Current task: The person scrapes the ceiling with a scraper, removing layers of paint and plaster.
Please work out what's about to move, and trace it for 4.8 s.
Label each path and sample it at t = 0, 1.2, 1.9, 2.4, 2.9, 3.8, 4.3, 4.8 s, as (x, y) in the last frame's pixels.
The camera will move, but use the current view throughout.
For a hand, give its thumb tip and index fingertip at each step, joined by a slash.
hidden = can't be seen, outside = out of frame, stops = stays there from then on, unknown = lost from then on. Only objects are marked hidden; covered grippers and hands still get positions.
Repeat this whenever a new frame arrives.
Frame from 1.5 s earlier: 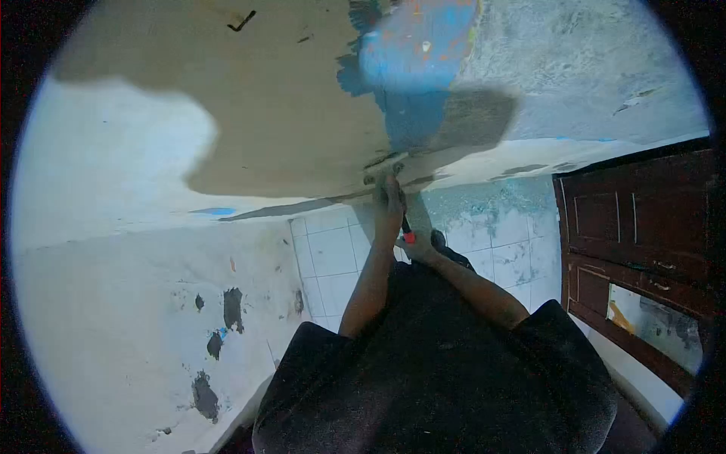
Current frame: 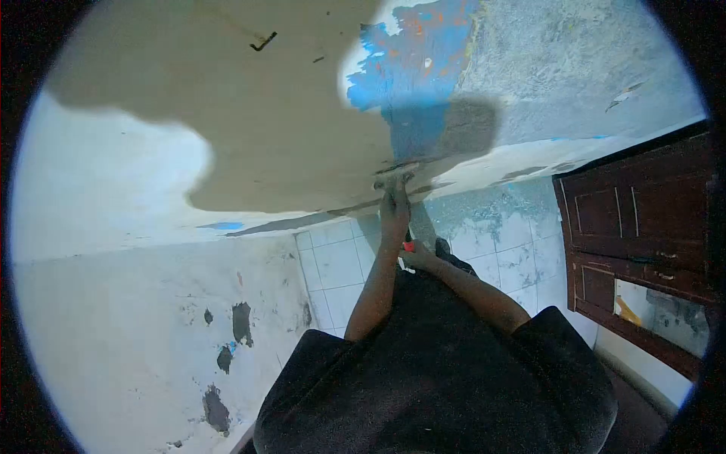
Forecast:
right hand: (395, 253)/(400, 259) (396, 253)/(402, 260) (404, 245)/(415, 249) (401, 253)/(413, 260) (407, 243)/(409, 251) (407, 246)/(415, 256) stops

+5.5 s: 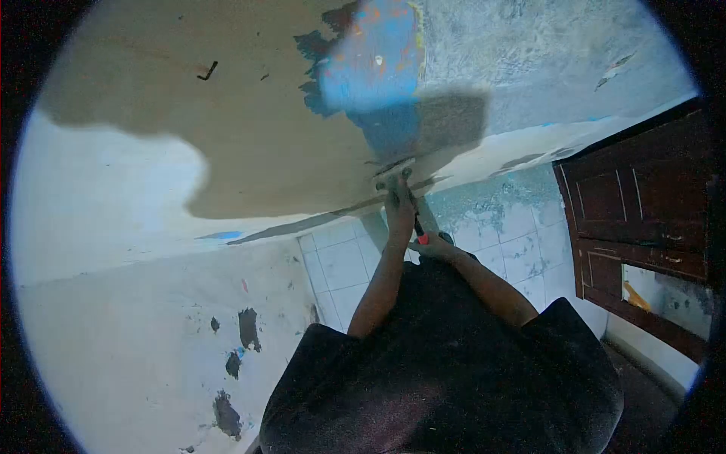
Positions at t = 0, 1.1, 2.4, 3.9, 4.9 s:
left hand: (403, 185)/(409, 191) (404, 177)/(413, 192) (401, 176)/(412, 192) (405, 171)/(416, 190) (423, 182)/(424, 204)

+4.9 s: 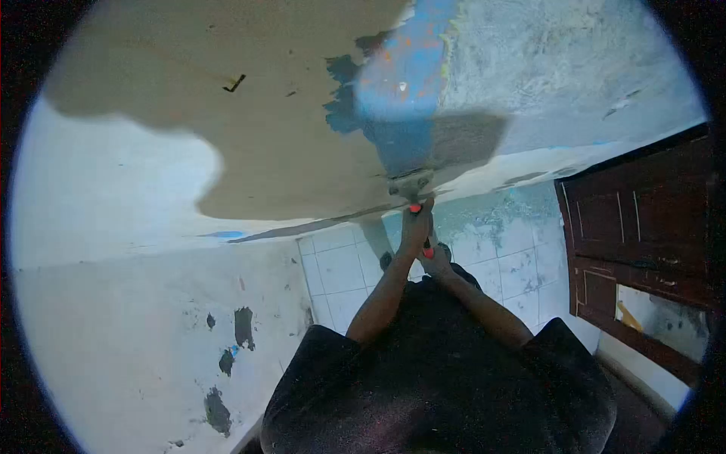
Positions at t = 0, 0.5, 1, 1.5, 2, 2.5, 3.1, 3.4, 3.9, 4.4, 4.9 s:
metal scraper with black and red handle: (416, 210) (421, 214) (405, 217) (401, 214) (404, 214) (402, 218) (393, 216) (398, 196) (399, 213) (398, 214) (407, 209)
left hand: (429, 198)/(428, 219) (432, 210)/(433, 223) (398, 208)/(414, 222) (396, 204)/(411, 223) (397, 205)/(413, 223) (393, 207)/(411, 225) (387, 206)/(400, 225) (392, 192)/(401, 214) (391, 206)/(403, 229) (393, 207)/(404, 229) (408, 201)/(418, 220)
right hand: (417, 252)/(424, 253) (421, 264)/(428, 271) (414, 262)/(422, 269) (408, 263)/(415, 267) (410, 264)/(417, 266) (410, 264)/(416, 269) (395, 264)/(403, 269) (392, 248)/(400, 250) (396, 263)/(403, 269) (399, 263)/(405, 271) (407, 249)/(411, 250)

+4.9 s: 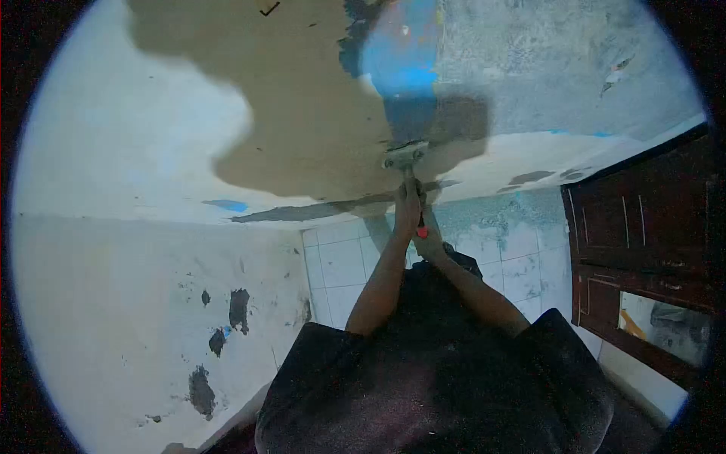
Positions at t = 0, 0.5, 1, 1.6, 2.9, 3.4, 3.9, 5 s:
metal scraper with black and red handle: (412, 184) (418, 185) (425, 185) (426, 188) (426, 185) (424, 180) (426, 176) (435, 166)
left hand: (412, 169)/(421, 190) (418, 175)/(427, 182) (426, 178)/(433, 188) (430, 173)/(434, 178) (430, 171)/(434, 179) (427, 166)/(434, 175) (429, 161)/(437, 173) (442, 153)/(448, 165)
right hand: (409, 229)/(414, 232) (419, 235)/(424, 234) (420, 243)/(421, 242) (423, 249)/(424, 252) (426, 244)/(428, 246) (427, 239)/(432, 241) (428, 236)/(429, 237) (431, 234)/(433, 237)

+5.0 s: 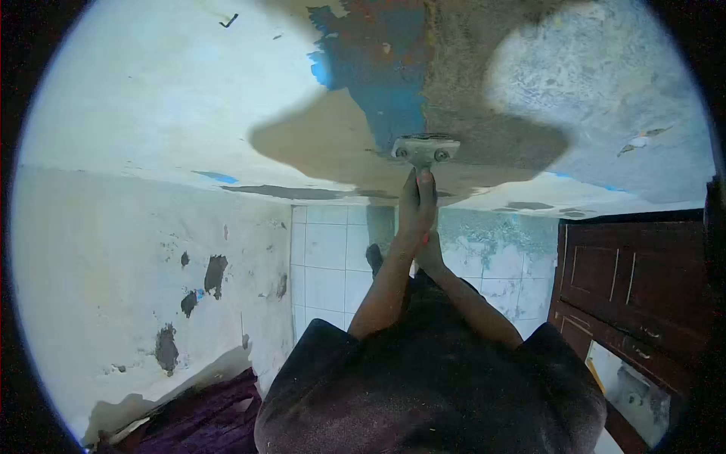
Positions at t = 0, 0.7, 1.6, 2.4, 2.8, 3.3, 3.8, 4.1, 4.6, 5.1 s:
metal scraper with black and red handle: (424, 183) (420, 197) (425, 196) (411, 180) (415, 185) (417, 191) (416, 196) (415, 195) stops
left hand: (427, 178)/(432, 191) (421, 181)/(430, 197) (427, 184)/(437, 201) (408, 171)/(421, 189) (415, 176)/(427, 193) (416, 179)/(426, 194) (413, 183)/(425, 202) (411, 181)/(424, 199) (407, 184)/(418, 203) (407, 179)/(417, 198)

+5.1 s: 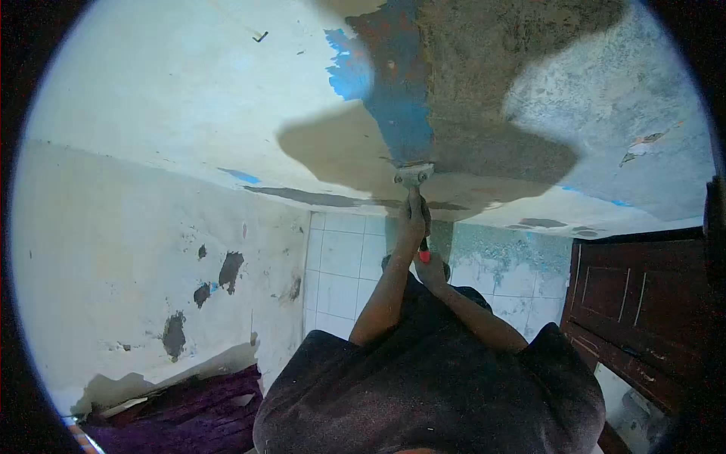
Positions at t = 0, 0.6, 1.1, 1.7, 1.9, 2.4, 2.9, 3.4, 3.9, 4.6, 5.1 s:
metal scraper with black and red handle: (417, 204) (418, 205) (415, 207) (413, 204) (407, 208) (402, 206) (392, 206) (400, 211) (394, 199) stops
left hand: (413, 187)/(423, 205) (408, 191)/(422, 209) (406, 192)/(417, 208) (409, 275)/(410, 267) (404, 262)/(404, 260) (403, 258)/(401, 268) (401, 253)/(400, 251) (407, 260)/(407, 260) (401, 248)/(400, 254) (406, 253)/(404, 256) (404, 247)/(402, 251)
right hand: (409, 243)/(413, 245) (416, 257)/(419, 260) (414, 258)/(414, 265) (392, 251)/(401, 247) (388, 244)/(396, 236) (396, 201)/(391, 214) (388, 196)/(382, 211) (392, 203)/(386, 214) (385, 192)/(379, 208) (386, 196)/(381, 212) (383, 196)/(379, 203)

